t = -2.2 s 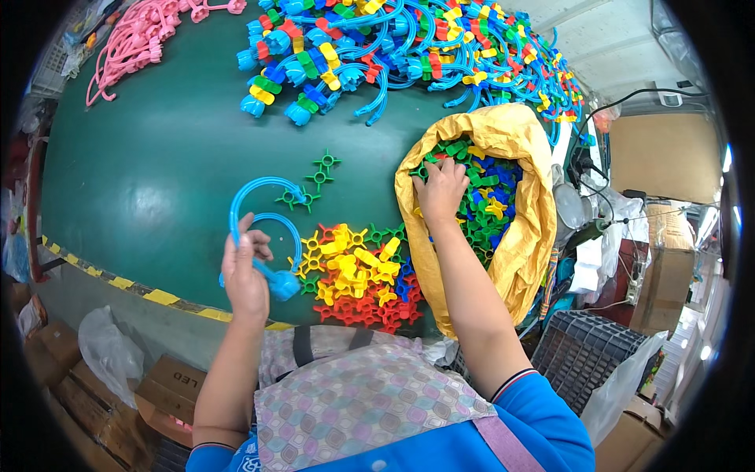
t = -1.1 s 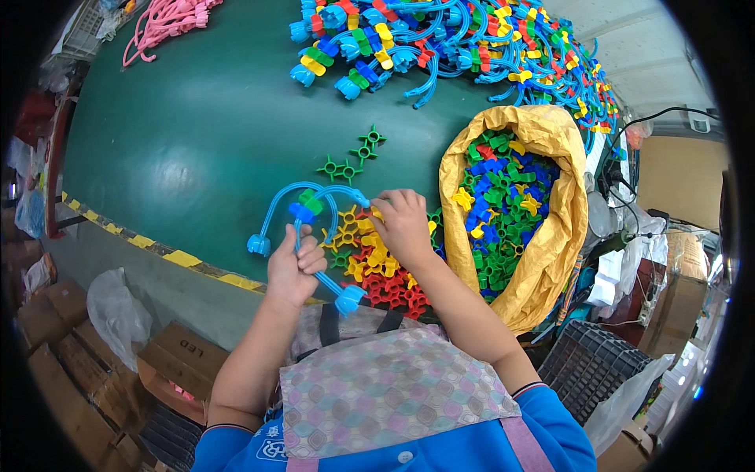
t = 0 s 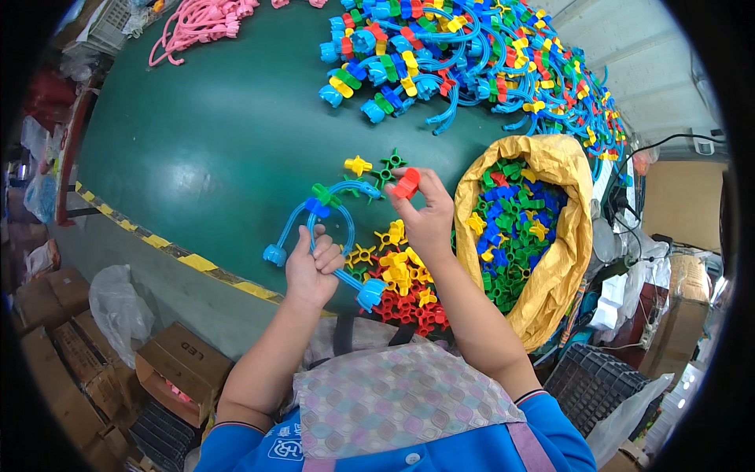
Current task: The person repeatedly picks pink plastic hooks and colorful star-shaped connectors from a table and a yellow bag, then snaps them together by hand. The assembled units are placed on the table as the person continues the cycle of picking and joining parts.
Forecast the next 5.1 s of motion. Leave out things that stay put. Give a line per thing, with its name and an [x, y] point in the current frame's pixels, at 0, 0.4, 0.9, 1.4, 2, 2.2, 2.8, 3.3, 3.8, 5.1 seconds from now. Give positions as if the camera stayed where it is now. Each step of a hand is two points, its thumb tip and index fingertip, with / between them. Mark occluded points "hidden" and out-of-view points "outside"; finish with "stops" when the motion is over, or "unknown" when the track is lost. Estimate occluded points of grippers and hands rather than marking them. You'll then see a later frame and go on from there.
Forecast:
blue plastic hook: [313, 221] [288, 222] [311, 204] [342, 53] hidden hidden hidden hidden hidden hidden
blue plastic hook: [297, 211] [297, 211] [297, 211] [316, 200] [274, 215] [283, 218] [315, 219] [366, 221] [391, 231] [360, 157]
blue star connector: [317, 208] [290, 211] [315, 190] [330, 100] hidden hidden hidden hidden hidden hidden
green star connector: [324, 196] [297, 199] [321, 178] [332, 89] hidden hidden hidden hidden hidden hidden
yellow star connector: [357, 165] [365, 135] [356, 159] [335, 79] hidden hidden hidden hidden hidden hidden
red star connector: [406, 184] [365, 146] [369, 166] [332, 64] hidden hidden hidden hidden hidden hidden
yellow star connector: hidden hidden hidden hidden [393, 233] [380, 199] [507, 209] [491, 215] [446, 233] [344, 172]
green star connector: hidden hidden hidden hidden [373, 194] [370, 194] hidden hidden [434, 220] [344, 192]
blue star connector: hidden hidden hidden hidden hidden hidden hidden hidden [426, 211] [358, 206]
left hand: [299, 224]/[318, 228] [275, 228]/[293, 228] [300, 207]/[316, 207] [307, 202]/[297, 184] [276, 232]/[278, 228] [281, 234]/[289, 234] [302, 235]/[314, 243] [356, 232]/[366, 241] [380, 238]/[387, 250] [327, 216]/[305, 193]
right hand: [385, 196]/[394, 174] [364, 151]/[371, 138] [357, 176]/[364, 156] [416, 59]/[420, 47] [400, 242]/[399, 225] [382, 211]/[384, 197] [499, 214]/[509, 206] [497, 213]/[497, 206] [419, 234]/[433, 215] [396, 174]/[399, 145]

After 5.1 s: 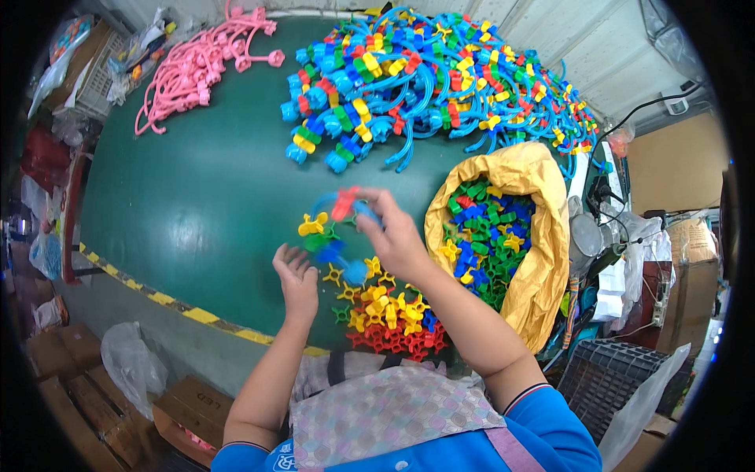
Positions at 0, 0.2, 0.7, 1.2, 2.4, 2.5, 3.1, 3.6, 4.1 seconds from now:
blue plastic hook: [322, 210] [359, 81] hidden hidden hidden hidden hidden hidden hidden
pile of assembled blue hooks: [436, 85] [436, 85] [430, 84] [420, 66] [448, 93] stops
pile of pink hooks: [195, 71] [195, 71] [195, 71] [196, 63] [203, 190] [209, 201] [219, 203] [210, 216] [204, 210]
pink plastic hook: hidden hidden hidden hidden hidden hidden [198, 244] [198, 244] [213, 257]
yellow star connector: [313, 224] [340, 106] hidden hidden hidden hidden hidden hidden hidden
green star connector: [319, 241] [337, 122] hidden hidden hidden hidden hidden hidden hidden
blue star connector: [329, 253] [336, 133] hidden hidden hidden hidden hidden hidden hidden
red star connector: [344, 204] [421, 78] hidden hidden hidden hidden hidden hidden hidden
left hand: [310, 263]/[288, 245] [305, 236]/[279, 218] [352, 147]/[314, 110] [185, 79]/[163, 75] [184, 211]/[181, 170] [189, 222]/[186, 180] [200, 125]/[199, 106] [209, 159]/[207, 146] [224, 278]/[222, 285]
right hand: [359, 219]/[358, 192] [422, 96]/[428, 84] [364, 116]/[355, 74] [306, 57]/[292, 30] [222, 236]/[228, 192] [239, 247]/[242, 208] [274, 196]/[276, 160] [373, 214]/[386, 200] [427, 303]/[438, 291]

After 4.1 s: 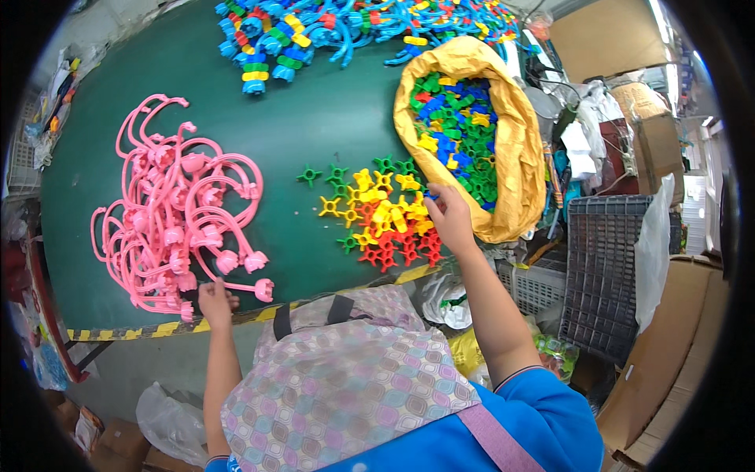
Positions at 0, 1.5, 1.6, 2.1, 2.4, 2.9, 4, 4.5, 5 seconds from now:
pink plastic hook: [198, 256] [244, 243] [247, 246] [256, 239] [270, 238] [288, 234] [300, 243] [298, 256] [301, 253]
blue star connector: hidden hidden hidden [402, 176] [428, 142] [397, 152] [310, 204] [296, 248] [299, 240]
green star connector: hidden hidden hidden hidden hidden hidden [297, 215] [298, 260] [301, 253]
left hand: [217, 276]/[218, 286] [267, 275]/[260, 270] [270, 276]/[262, 271] [266, 263]/[272, 260] [275, 257]/[284, 251] [294, 252]/[304, 244] [299, 250]/[318, 252] [296, 265]/[313, 264] [299, 262]/[315, 260]
right hand: [425, 202]/[430, 187] [488, 99]/[494, 90] [468, 119]/[473, 93] [401, 186]/[402, 161] [428, 134]/[414, 141] [398, 158]/[396, 149] [363, 214]/[359, 199] [368, 216]/[366, 208] [342, 214]/[336, 197]

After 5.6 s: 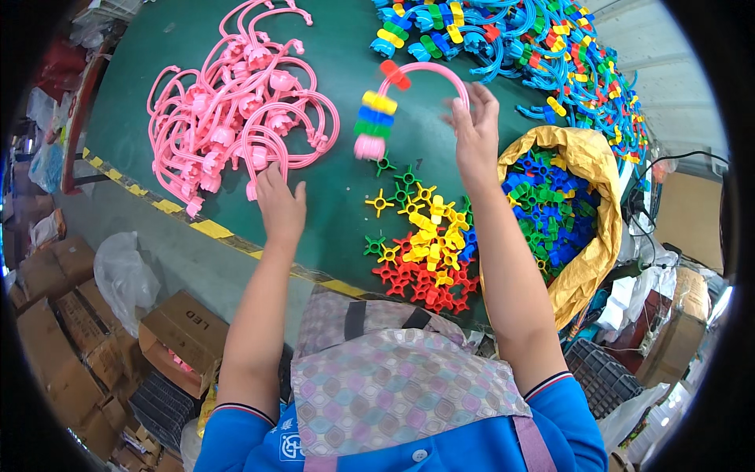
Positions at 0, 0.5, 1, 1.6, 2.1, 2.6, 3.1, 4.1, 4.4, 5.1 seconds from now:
pink plastic hook: [407, 68] [433, 68] stops
pink plastic hook: [257, 139] [232, 167] [321, 210] [358, 229] [349, 226] [346, 223] [341, 218] [418, 40] [420, 62] [420, 62]
pink plastic hook: hidden hidden hidden hidden hidden hidden hidden hidden [260, 115] [269, 187]
blue star connector: [376, 117] [394, 73] [394, 73] [394, 73] [394, 73] [394, 73] [394, 73] hidden hidden hidden
green star connector: [373, 130] [387, 80] [387, 80] [387, 80] [387, 80] [387, 80] [387, 80] hidden hidden hidden
yellow star connector: [380, 103] [402, 66] [402, 66] [402, 66] [402, 66] [402, 66] [402, 66] hidden hidden hidden
red star connector: [395, 76] [411, 62] [411, 62] [411, 62] [411, 62] [411, 62] [411, 62] hidden hidden hidden
green star connector: [382, 164] [385, 157] [409, 210] [431, 235] [382, 208] [376, 204] [372, 198] [382, 73] [387, 64] [387, 64]
yellow star connector: hidden hidden [396, 203] [418, 222] [349, 231] [341, 232] [338, 226] [376, 84] [378, 69] [378, 69]
blue star connector: hidden hidden hidden hidden hidden [425, 226] [423, 226] [389, 62] hidden hidden
green star connector: hidden hidden hidden hidden hidden hidden hidden [389, 195] [389, 195] [370, 210]
left hand: [300, 183]/[277, 166] [279, 207]/[272, 201] [312, 222]/[325, 227] [350, 240]/[361, 246] [340, 236]/[349, 244] [335, 237]/[345, 244] [331, 231]/[340, 240] [321, 167]/[312, 143] [293, 165]/[291, 156] [254, 200]/[256, 185]
right hand: [451, 103]/[462, 91] [385, 175]/[389, 158] [401, 219]/[411, 204] [418, 238]/[431, 217] [470, 237]/[469, 220] [423, 234]/[434, 224] [419, 235]/[429, 223] [461, 78]/[491, 69] [439, 180]/[442, 170] [377, 211]/[368, 199]

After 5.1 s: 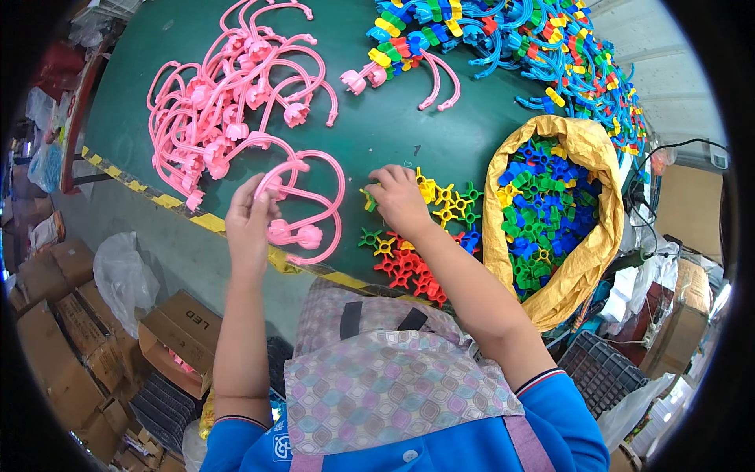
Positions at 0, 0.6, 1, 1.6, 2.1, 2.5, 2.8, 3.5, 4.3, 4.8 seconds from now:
pink plastic hook: [271, 177] [344, 207] [354, 245] [343, 222] [359, 222] [372, 225] [369, 216] [406, 19] [400, 30] [400, 30]
pink plastic hook: [335, 203] [335, 203] [335, 203] [335, 203] [335, 203] [335, 203] [335, 203] [344, 195] [305, 213] [317, 206]
yellow star connector: [367, 199] [414, 202] [381, 224] [344, 229] [357, 226] [370, 226] [364, 215] [369, 80] [351, 74] [351, 74]
green star connector: [373, 201] [431, 208] [400, 230] [346, 218] [363, 216] [377, 216] [373, 207] [373, 65] [361, 43] [361, 43]
red star connector: hidden hidden hidden [459, 236] [455, 235] [446, 214] [422, 209] [394, 23] hidden hidden
blue star connector: hidden hidden hidden hidden [449, 227] [422, 213] [388, 202] [373, 51] hidden hidden
green star connector: hidden hidden hidden hidden hidden hidden hidden hidden [390, 185] [415, 197]
left hand: [256, 189]/[258, 175] [342, 209]/[355, 217] [346, 249]/[360, 259] [338, 231]/[347, 242] [353, 229]/[363, 241] [366, 230]/[377, 244] [359, 221]/[368, 234] [346, 211]/[333, 189] [295, 222]/[308, 224] [306, 216]/[319, 222]
right hand: [380, 202]/[371, 190] [405, 218]/[409, 193] [384, 243]/[398, 209] [452, 249]/[458, 229] [458, 235]/[458, 216] [427, 222]/[429, 198] [406, 225]/[418, 189] [462, 54]/[481, 49] [409, 210]/[407, 199] [420, 207]/[429, 191]

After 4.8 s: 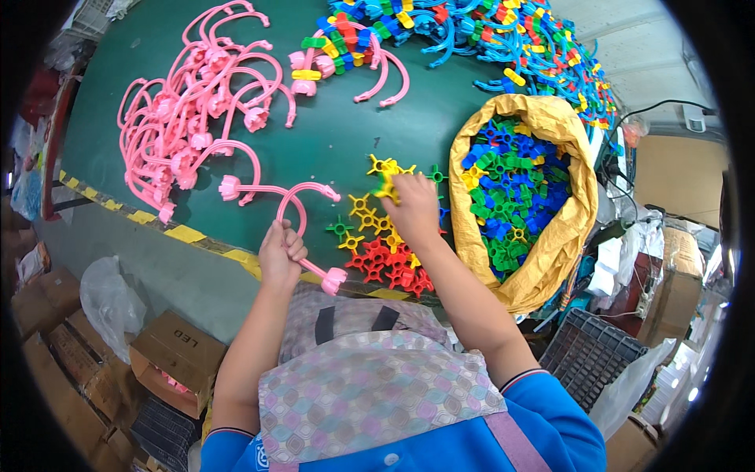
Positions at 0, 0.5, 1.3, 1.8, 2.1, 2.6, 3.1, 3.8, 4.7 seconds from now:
pink plastic hook: [283, 206] [336, 220] [335, 234] [314, 233] [300, 204] [353, 24] stops
pink plastic hook: [295, 202] [295, 202] [295, 202] [295, 202] [295, 202] [287, 189] [241, 228] [258, 255] [298, 252]
yellow star connector: [387, 186] [439, 220] [393, 226] [347, 207] [304, 193] [334, 64] stops
green star connector: [380, 189] [432, 214] [377, 209] [315, 229] [291, 200] [336, 75] stops
blue star connector: hidden [423, 209] [362, 212] [311, 240] [291, 214] [337, 85] stops
red star connector: hidden hidden hidden [362, 208] [318, 190] [333, 54] stops
yellow star connector: hidden hidden hidden hidden hidden [354, 243] [331, 218] [318, 243] [377, 231]
green star connector: hidden hidden hidden hidden hidden [342, 227] hidden hidden [366, 227]
left hand: [274, 218]/[287, 223] [328, 227]/[339, 232] [328, 240]/[339, 248] [305, 244]/[316, 250] [295, 223]/[302, 227] [305, 228]/[296, 216] [249, 240]/[245, 220] [266, 252]/[273, 253] [295, 242]/[307, 247]
right hand: [387, 199]/[393, 182] [428, 221]/[436, 207] [373, 237]/[378, 209] [361, 225]/[370, 209] [336, 205]/[328, 172] [399, 88]/[406, 69] [345, 220]/[340, 209] [329, 241]/[328, 238] [363, 246]/[364, 225]

